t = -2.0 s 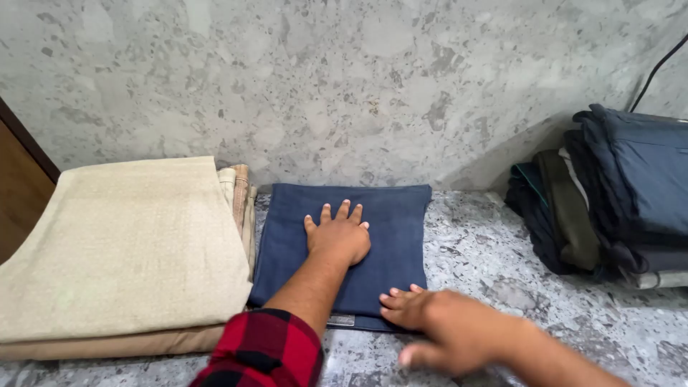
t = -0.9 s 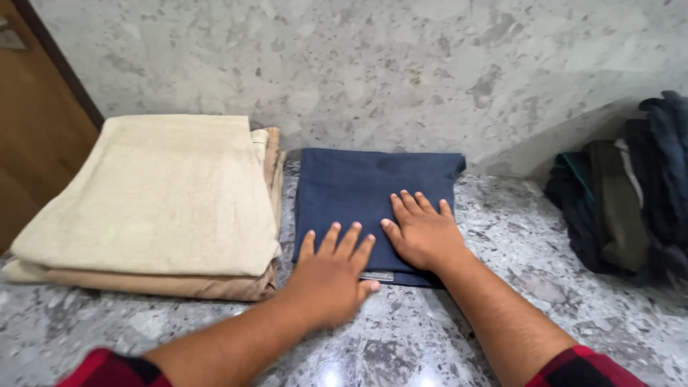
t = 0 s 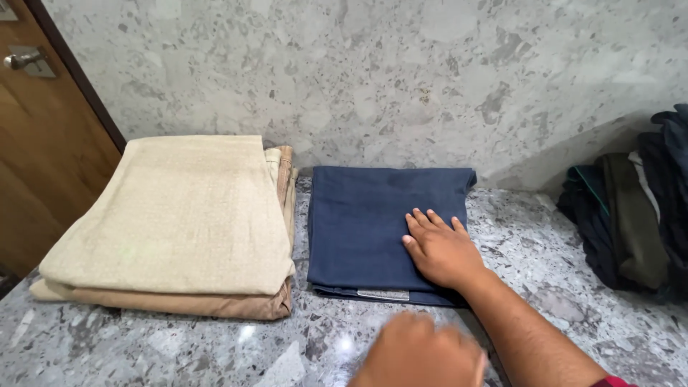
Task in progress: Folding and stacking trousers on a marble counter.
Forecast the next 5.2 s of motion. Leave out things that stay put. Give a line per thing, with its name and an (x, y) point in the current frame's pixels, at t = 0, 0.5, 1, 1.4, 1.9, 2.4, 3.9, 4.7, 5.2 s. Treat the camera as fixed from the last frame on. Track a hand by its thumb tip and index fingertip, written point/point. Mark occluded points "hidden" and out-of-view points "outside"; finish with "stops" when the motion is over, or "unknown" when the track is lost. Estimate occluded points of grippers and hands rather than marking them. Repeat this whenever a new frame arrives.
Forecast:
folded navy blue trousers: (388, 232) (388, 232) (388, 232) (388, 232) (388, 232) (394, 238) (406, 234) (424, 235) (411, 253)
left hand: (469, 359)/(450, 355) (393, 302)/(362, 238) (389, 335)/(390, 276) (390, 283)/(378, 236) (370, 271)/(376, 236) (329, 231)/(334, 223) (414, 272)/(425, 249) (346, 182)/(351, 182) (391, 192)/(391, 176)
right hand: (406, 243)/(412, 218) (414, 241)/(413, 220) (418, 243)/(417, 222) (422, 236)/(416, 219) (425, 238)/(420, 220) (426, 239)/(421, 222) (471, 199)/(452, 194) (490, 196)/(475, 188) (430, 216)/(438, 185)

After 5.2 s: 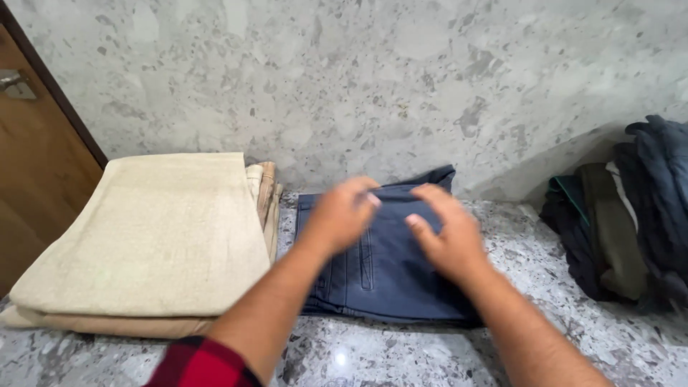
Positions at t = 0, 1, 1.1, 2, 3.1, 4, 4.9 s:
left hand: (374, 201)/(374, 185) (386, 261)/(380, 227) (385, 262)/(381, 228) (381, 257)/(374, 225) (362, 220)/(362, 205) stops
right hand: (412, 223)/(419, 193) (422, 246)/(450, 243) (420, 244)/(442, 234) (448, 219)/(462, 222) (375, 281)/(386, 242) (366, 226)/(380, 204) (356, 275)/(374, 239)

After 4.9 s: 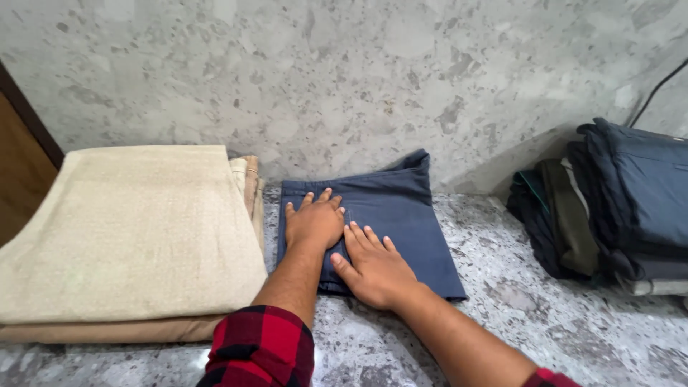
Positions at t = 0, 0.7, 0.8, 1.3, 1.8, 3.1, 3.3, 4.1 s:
left hand: (339, 210)/(336, 197) (337, 205)/(334, 195) (337, 205)/(333, 194) (337, 206)/(335, 195) (334, 205)/(332, 195) (326, 202)/(325, 190) (332, 204)/(326, 189) (369, 236)/(370, 212)
right hand: (334, 259)/(349, 225) (380, 228)/(400, 201) (385, 242)/(402, 215) (338, 243)/(340, 215) (340, 238)/(348, 208) (353, 297)/(357, 246) (388, 264)/(378, 239) (376, 215)/(376, 197)

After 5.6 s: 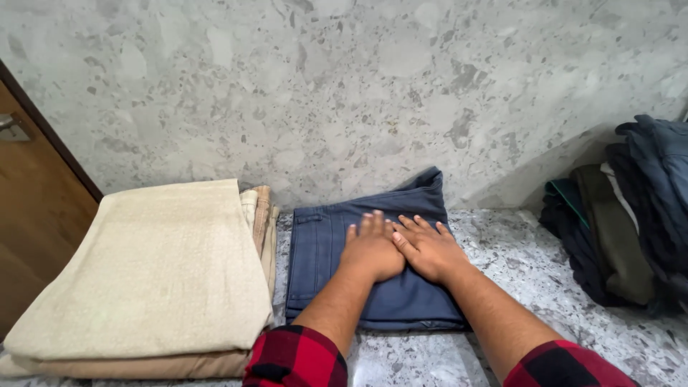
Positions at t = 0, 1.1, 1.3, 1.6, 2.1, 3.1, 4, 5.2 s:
left hand: (398, 243)/(381, 216) (381, 255)/(370, 229) (378, 253)/(369, 228) (369, 238)/(363, 218) (369, 238)/(356, 216) (376, 238)/(357, 215) (359, 322)/(344, 277) (398, 308)/(403, 272)
right hand: (394, 240)/(394, 223) (382, 270)/(392, 282) (356, 229)/(356, 220) (368, 244)/(371, 225) (413, 262)/(417, 229) (369, 232)/(405, 211) (413, 309)/(420, 263) (374, 298)/(373, 263)

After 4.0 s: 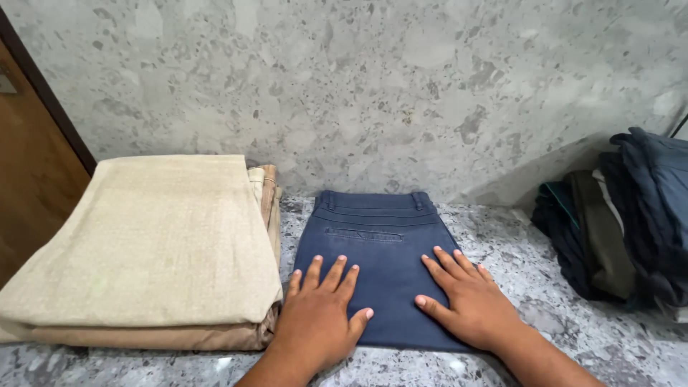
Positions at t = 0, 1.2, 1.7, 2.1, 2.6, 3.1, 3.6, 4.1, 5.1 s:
left hand: (368, 312)/(353, 267) (406, 299)/(409, 264) (396, 283)/(380, 240) (371, 261)/(347, 226) (401, 304)/(396, 265) (398, 301)/(375, 254) (386, 274)/(353, 234) (406, 296)/(402, 258) (362, 225)/(347, 202)
right hand: (419, 301)/(426, 257) (384, 288)/(381, 254) (406, 284)/(413, 248) (435, 267)/(448, 239) (399, 307)/(401, 262) (440, 282)/(447, 246) (461, 270)/(467, 240) (392, 291)/(390, 258) (394, 298)/(396, 261)

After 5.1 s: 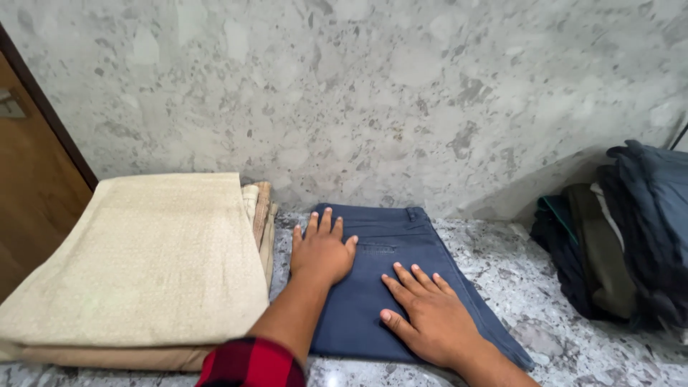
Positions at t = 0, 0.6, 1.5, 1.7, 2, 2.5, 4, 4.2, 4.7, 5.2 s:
folded navy blue trousers: (382, 279) (382, 279) (382, 279) (382, 279) (382, 279) (382, 279) (371, 282) (372, 286) (398, 286) (402, 289)
left hand: (353, 239)/(339, 216) (376, 323)/(351, 279) (367, 222)/(328, 199) (363, 217)/(340, 193) (377, 307)/(370, 269) (402, 339)/(387, 290) (384, 349)/(387, 296) (379, 320)/(377, 280) (385, 281)/(392, 250) (374, 260)/(351, 227)

